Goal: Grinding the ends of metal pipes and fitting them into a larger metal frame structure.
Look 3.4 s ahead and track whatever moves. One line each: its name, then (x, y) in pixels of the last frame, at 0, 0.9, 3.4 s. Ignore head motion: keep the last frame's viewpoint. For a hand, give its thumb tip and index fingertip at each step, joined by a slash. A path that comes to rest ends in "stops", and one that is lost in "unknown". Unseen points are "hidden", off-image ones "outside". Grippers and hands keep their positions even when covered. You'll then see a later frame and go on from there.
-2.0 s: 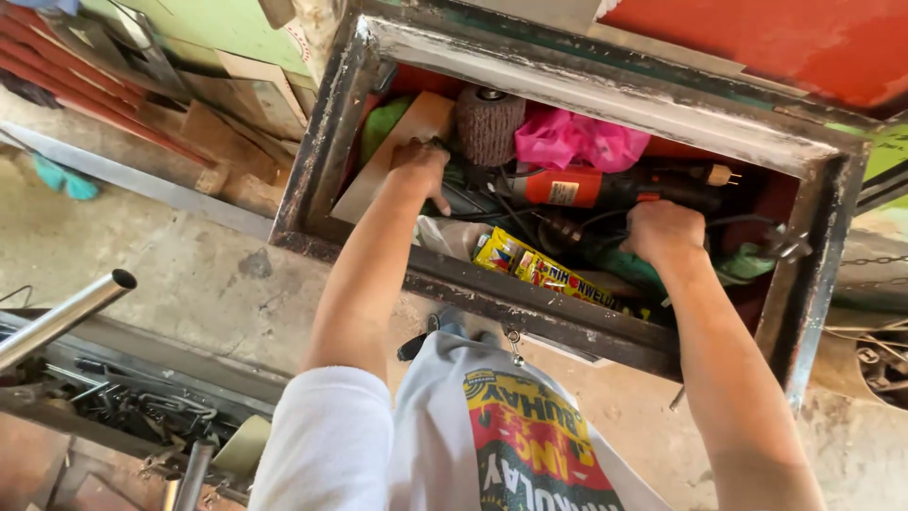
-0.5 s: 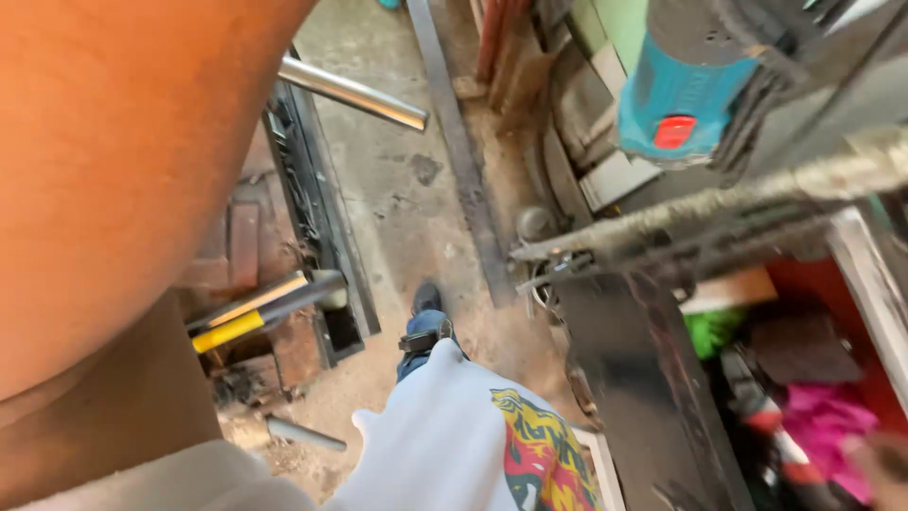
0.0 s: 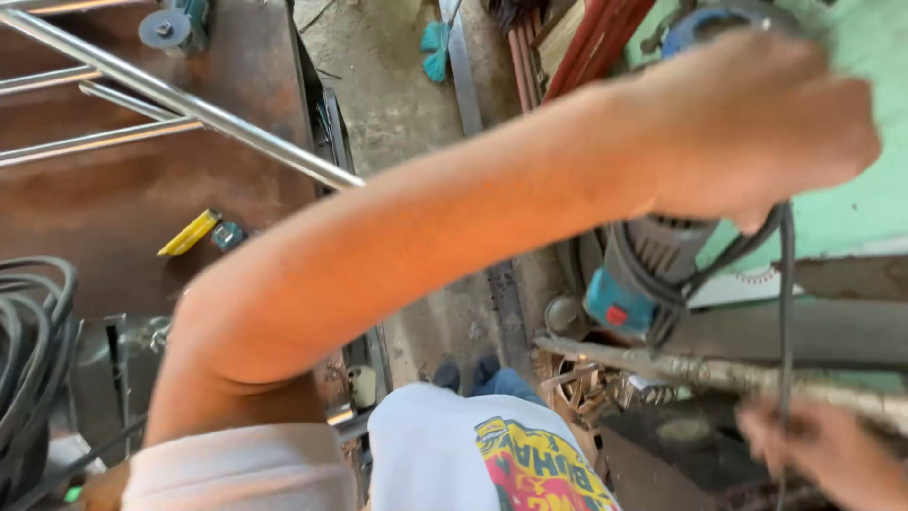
teal angle grinder with grey rear body and red switch: (655, 248) hidden outside
left hand: (740, 213)/(779, 162) (702, 25)/(689, 47) outside
right hand: (756, 438)/(742, 419) (732, 296)/(722, 276) outside

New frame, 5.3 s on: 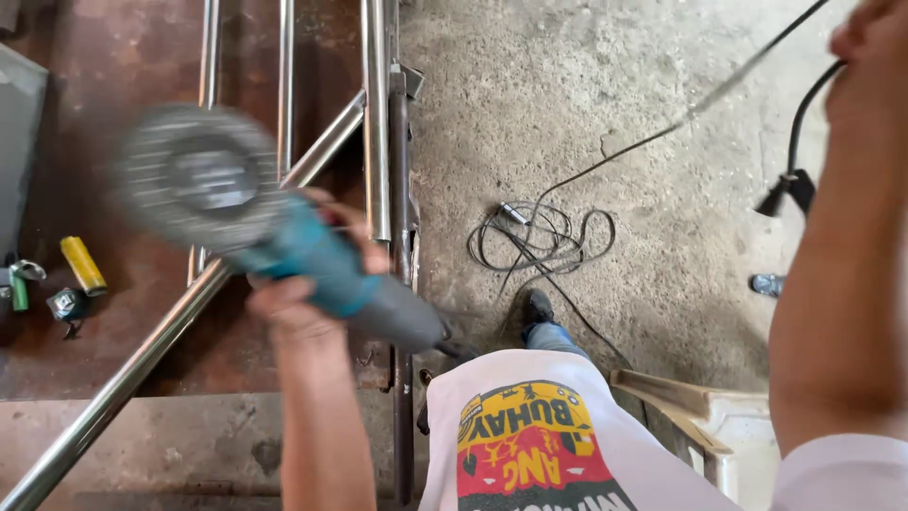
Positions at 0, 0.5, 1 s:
teal angle grinder with grey rear body and red switch: (305, 255) (510, 174) (515, 233)
left hand: (313, 293)/(318, 199) (520, 178)/(529, 103) (554, 260)/(533, 182)
right hand: (855, 25)/(840, 24) (702, 155)/(703, 176) (571, 162)/(565, 172)

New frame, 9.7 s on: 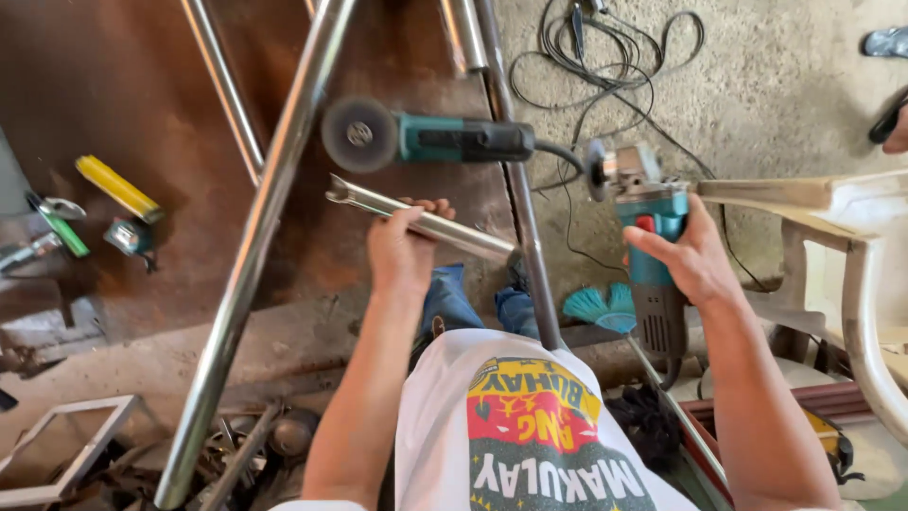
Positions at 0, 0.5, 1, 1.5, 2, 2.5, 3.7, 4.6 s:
teal angle grinder with grey rear body and red switch: (653, 248) (653, 305) (675, 313) (627, 289) (610, 307) (603, 301) (601, 297) (605, 293)
short notched steel pipe: (423, 221) (443, 256) (449, 138) (478, 200) (479, 213) (484, 234) (478, 247) (477, 247)
teal and black angle grinder with brown disc: (433, 139) (433, 139) (420, 122) (444, 128) stops
left hand: (413, 208)/(405, 198) (458, 231)/(444, 230) (475, 132)/(465, 94) (468, 164)/(466, 182) (464, 178)/(462, 195) (478, 212)/(469, 220) (470, 231)/(462, 241) (469, 229)/(463, 239)
right hand: (630, 235)/(652, 209) (619, 301)/(657, 285) (643, 314)/(682, 301) (597, 280)/(638, 266) (578, 311)/(619, 290) stops

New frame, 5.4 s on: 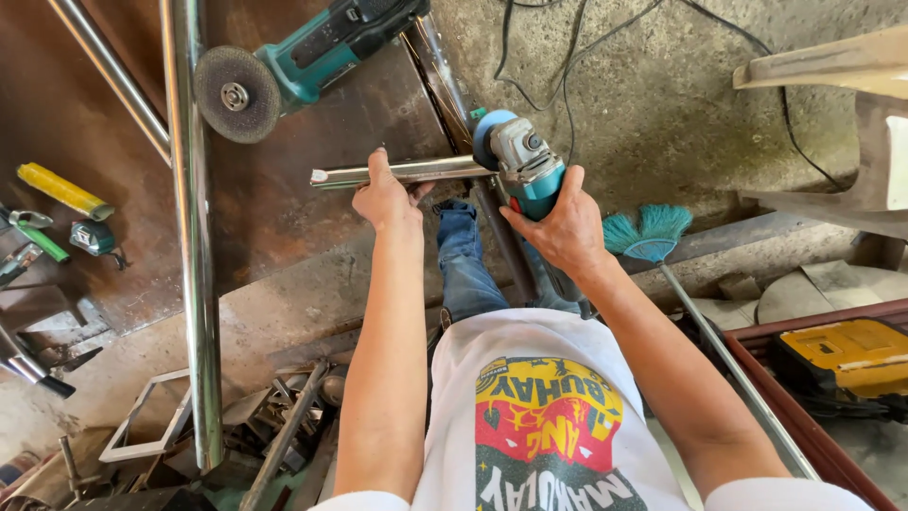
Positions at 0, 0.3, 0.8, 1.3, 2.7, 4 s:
short notched steel pipe: (403, 173) (402, 172) (403, 171) (400, 172) (407, 192) (407, 182)

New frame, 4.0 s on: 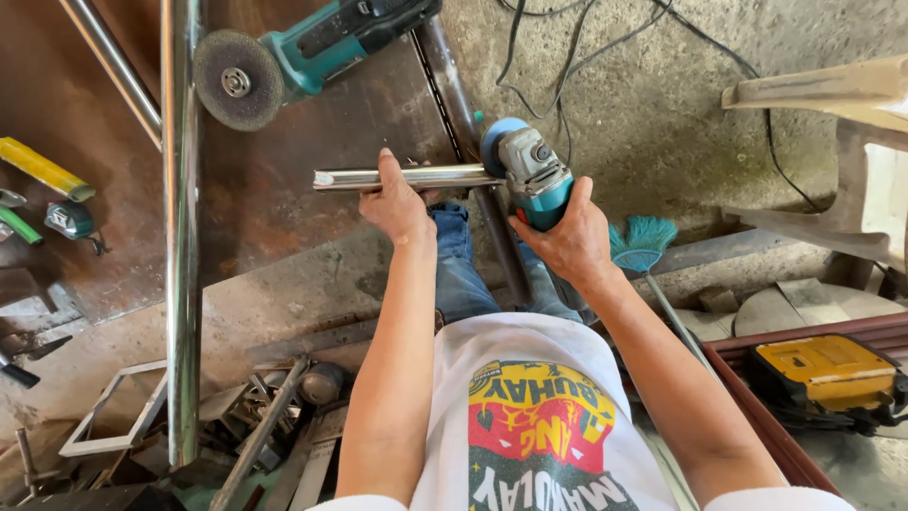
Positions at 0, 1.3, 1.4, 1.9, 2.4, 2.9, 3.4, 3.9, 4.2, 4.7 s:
teal angle grinder with grey rear body and red switch: (546, 202) (574, 237) (574, 237) (615, 242) (604, 241) (599, 241) (561, 229) (559, 225) stops
short notched steel pipe: (407, 177) (408, 184) (408, 182) (417, 225) (440, 248) (458, 245) (454, 228) stops
left hand: (382, 151)/(383, 168) (394, 158)/(396, 169) (395, 159)/(397, 170) (426, 206)/(423, 193) (415, 192)/(456, 234) (485, 249)/(473, 251) (468, 241)/(459, 248) (466, 240)/(455, 239) (464, 240)/(451, 239) (459, 239)/(445, 234)
right hand: (516, 218)/(569, 192) (537, 262)/(584, 227) (536, 264)/(582, 232) (562, 256)/(609, 232) (559, 252)/(612, 227) (562, 253)/(617, 224) (533, 256)/(588, 229) (533, 254)/(586, 222) stops

